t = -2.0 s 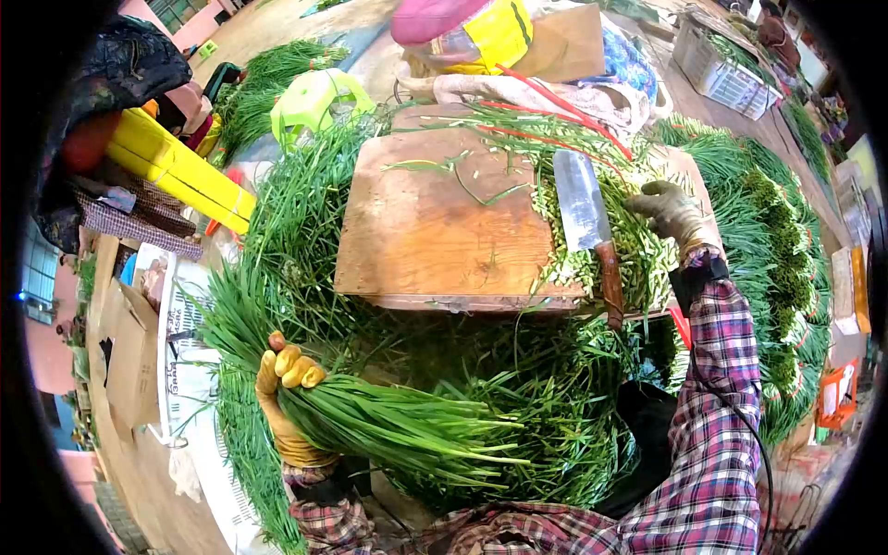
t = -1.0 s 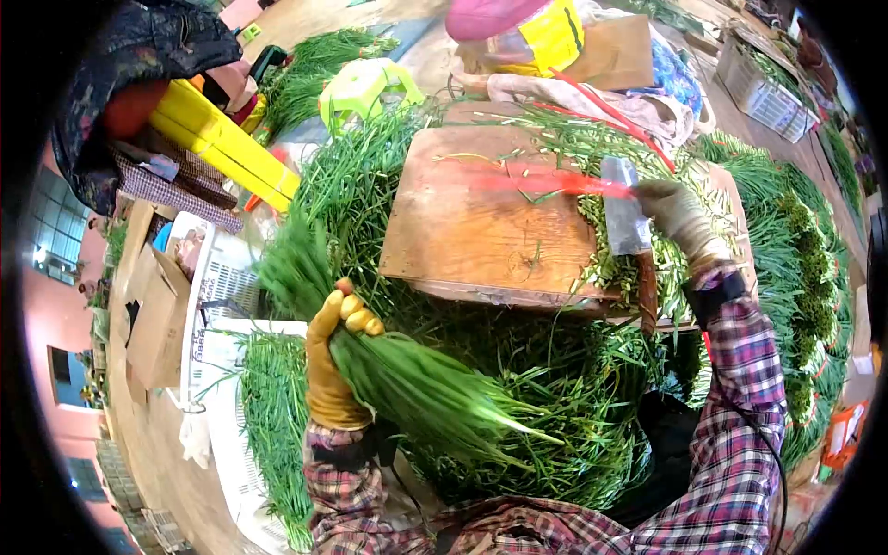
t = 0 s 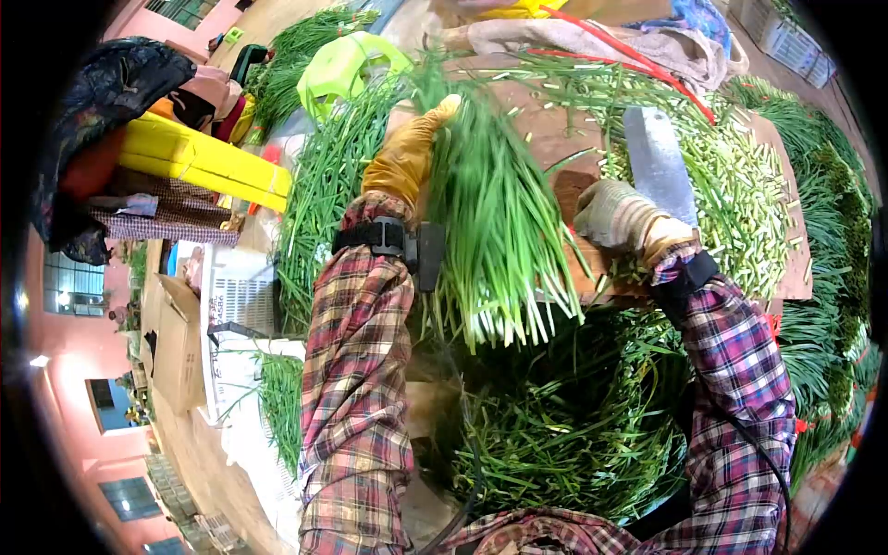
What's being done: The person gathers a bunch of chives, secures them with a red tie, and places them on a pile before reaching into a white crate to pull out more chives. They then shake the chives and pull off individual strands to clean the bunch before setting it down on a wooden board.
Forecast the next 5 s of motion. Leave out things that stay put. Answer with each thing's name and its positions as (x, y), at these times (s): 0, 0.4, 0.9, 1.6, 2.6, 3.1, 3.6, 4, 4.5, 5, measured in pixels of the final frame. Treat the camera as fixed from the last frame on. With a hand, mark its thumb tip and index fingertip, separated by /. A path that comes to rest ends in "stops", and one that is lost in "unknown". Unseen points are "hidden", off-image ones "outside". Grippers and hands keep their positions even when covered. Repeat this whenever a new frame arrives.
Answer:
bunch of green chives: (493, 208) (481, 206) (481, 206) (481, 206) (481, 206) (472, 207) (483, 192) (484, 208) (479, 203) (473, 190)
red plastic tie: (568, 233) (405, 264) (564, 235) stops
left hand: (446, 95)/(447, 97) (382, 221)/(368, 212) (413, 246)/(411, 241) (424, 279)/(418, 272) (417, 268)/(426, 260) (440, 262)/(433, 283) (478, 249)/(439, 237) (471, 248)/(441, 253) (484, 251)/(412, 224) (478, 231)/(427, 221)
right hand: (581, 225)/(584, 219) (591, 230)/(584, 223) (582, 262)/(586, 243) (502, 381)/(512, 359) (406, 504)/(392, 456) (476, 293)/(506, 269) (482, 312)/(493, 311) (485, 445)/(489, 421) (476, 389)/(472, 374) (505, 300)/(519, 284)

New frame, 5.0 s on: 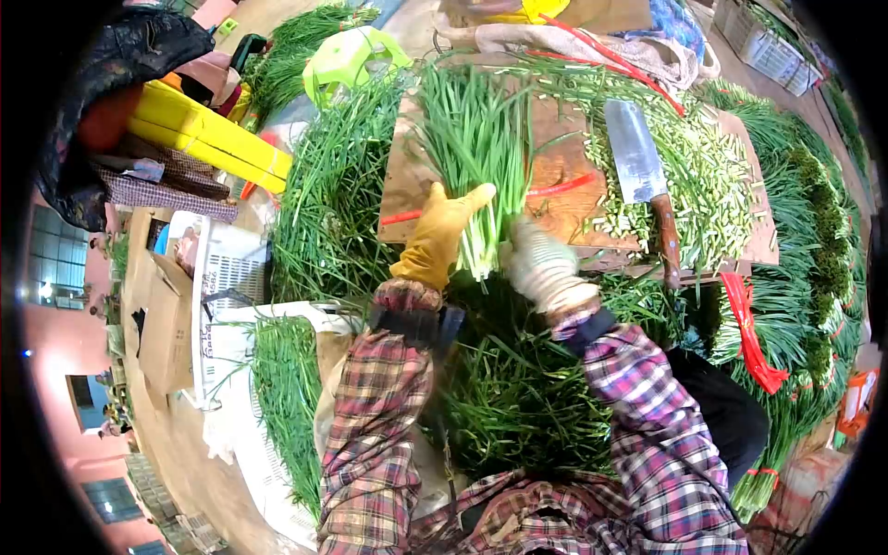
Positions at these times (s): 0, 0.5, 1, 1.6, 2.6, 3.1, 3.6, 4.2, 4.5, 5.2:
left hand: (488, 187)/(437, 185) (491, 201)/(439, 176) (495, 195)/(434, 174) (502, 202)/(439, 172) (394, 231)/(377, 214) (313, 504)/(308, 496) (344, 526)/(324, 521) (344, 513)/(314, 500) (343, 507)/(306, 498) (340, 511)/(322, 498)
right hand: (510, 244)/(519, 235) (482, 340)/(484, 337) (485, 300)/(485, 292) (475, 358)/(480, 352) (551, 312)/(554, 300) (433, 381)/(421, 374) (362, 409)/(354, 405) (386, 417)/(382, 407) stops

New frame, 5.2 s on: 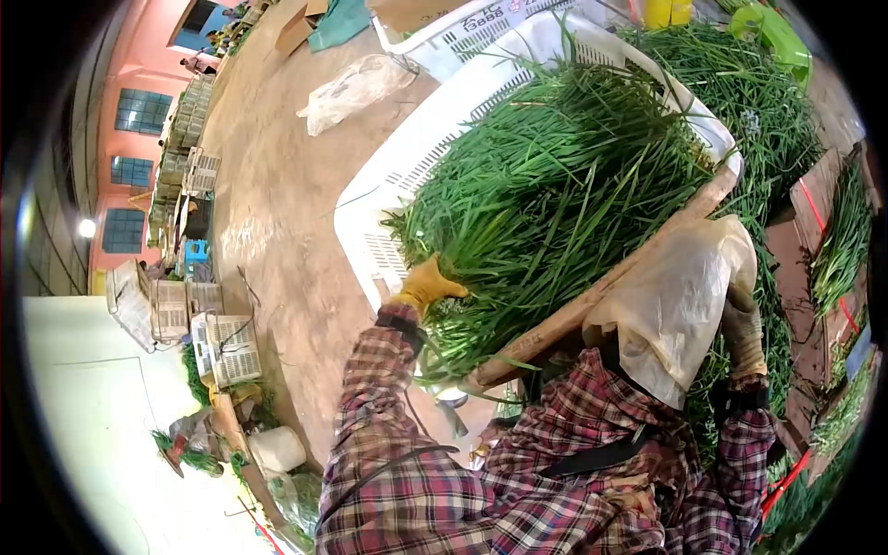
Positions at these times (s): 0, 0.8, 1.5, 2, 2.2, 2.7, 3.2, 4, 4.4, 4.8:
bunch of green chives: (479, 257) (464, 272) (516, 298) (506, 309) (505, 308) (506, 312) (510, 319) (515, 316) (509, 317) (508, 321)
flowering chive stalks: hidden hidden (547, 353) (531, 364) (532, 387) (543, 403) (556, 427) (522, 404) (543, 413) hidden
left hand: (463, 290)/(442, 255) (458, 296)/(464, 292) (480, 349)/(476, 337) (476, 350)/(486, 344) (493, 332)/(508, 336) (500, 340)/(511, 322) (496, 335)/(501, 311) (509, 358)/(492, 306) (500, 352)/(499, 306) unknown
right hand: (715, 290)/(713, 276) (469, 297)/(457, 310) (487, 347)/(474, 340) (472, 387)/(465, 360) (477, 393)/(468, 360) (499, 374)/(499, 367) (520, 389)/(519, 393) (500, 378)/(505, 375) (513, 394)/(511, 392) (489, 409)/(511, 391)

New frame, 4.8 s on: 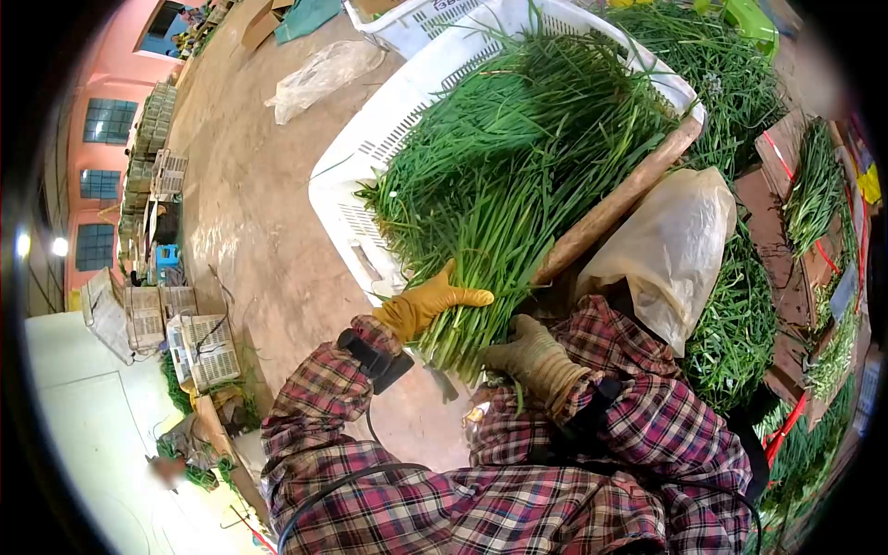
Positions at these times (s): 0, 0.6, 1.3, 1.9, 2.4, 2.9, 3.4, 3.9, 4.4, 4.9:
bunch of green chives: (493, 264) (499, 263) (490, 268) (490, 265) (490, 253) (503, 254) (501, 248) (500, 242) (508, 234) (499, 247)
right hand: (482, 355)/(502, 338) (511, 356)/(519, 341) (512, 341)/(510, 347) (514, 357)/(518, 353) (459, 404)/(462, 393) unknown

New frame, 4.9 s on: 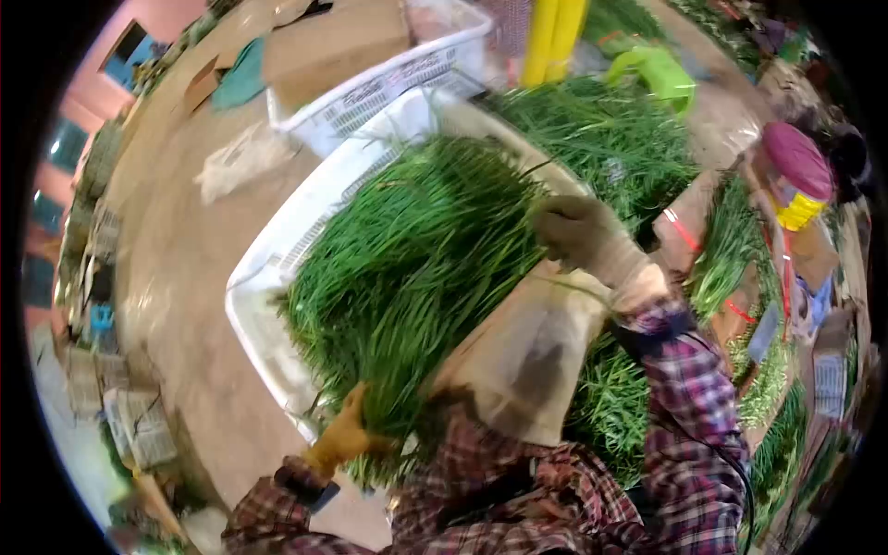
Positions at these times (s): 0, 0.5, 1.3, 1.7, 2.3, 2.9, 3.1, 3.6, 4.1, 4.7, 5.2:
bunch of green chives: (388, 375) (372, 383) (389, 377) (386, 383) (361, 391) (263, 423) (208, 422) (616, 303) (738, 397) (705, 399) (711, 413)
left hand: (403, 443)/(373, 375) (391, 438)/(348, 377) (376, 432)/(374, 405) (375, 435)/(370, 403) (343, 466)/(337, 433) (301, 495)/(280, 469) (298, 498)/(276, 475) (585, 459)/(560, 374) (694, 464)/(703, 398) (700, 406)/(683, 408) (712, 428)/(706, 411)
right hand: (539, 222)/(540, 226) (411, 423)/(416, 410) (367, 413)/(382, 413) (369, 418)/(385, 412) (331, 443)/(351, 436) (283, 495)/(308, 455) (285, 515)/(293, 454) (564, 456)/(582, 369) (701, 437)/(701, 421) (673, 442)/(664, 431) (740, 403)/(730, 389)

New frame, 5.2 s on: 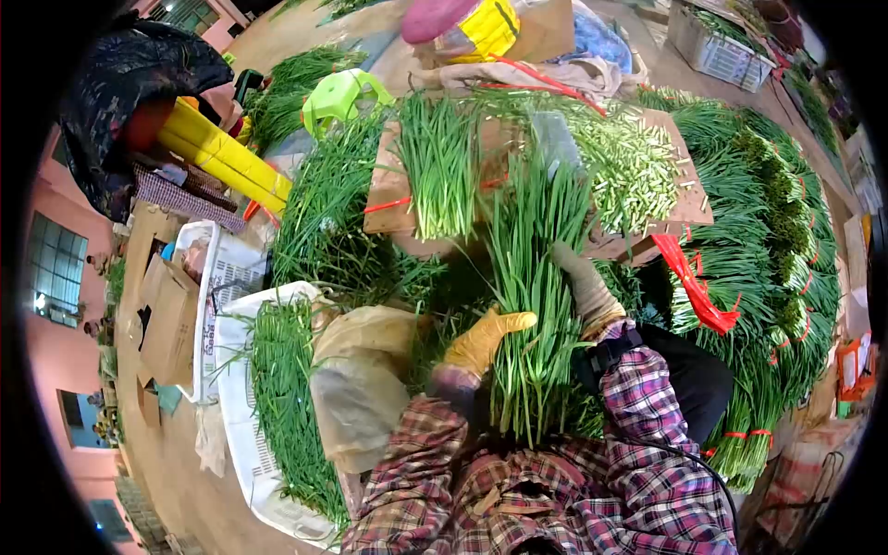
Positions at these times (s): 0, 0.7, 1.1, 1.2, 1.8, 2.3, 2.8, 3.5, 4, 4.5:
bunch of green chives: (534, 291) (500, 291) (540, 242) (544, 284) (485, 326) (414, 336) (317, 362) (310, 257) (284, 285) (339, 347)
left hand: (529, 313)/(530, 295) (487, 312)/(492, 262) (528, 339)/(513, 267) (523, 370)/(527, 270) (486, 355)/(485, 261) (463, 364)/(461, 319) (247, 274)/(265, 255) (256, 174)/(264, 158) (163, 228)/(174, 210) (209, 266)/(218, 256)
right hand: (560, 244)/(548, 242) (467, 333)/(472, 268) (485, 279)/(491, 221) (491, 298)/(484, 244) (473, 323)/(483, 276) (395, 344)/(369, 269) (499, 392)/(491, 371) (431, 398)/(419, 371) (564, 352)/(549, 326) (454, 393)/(435, 366)

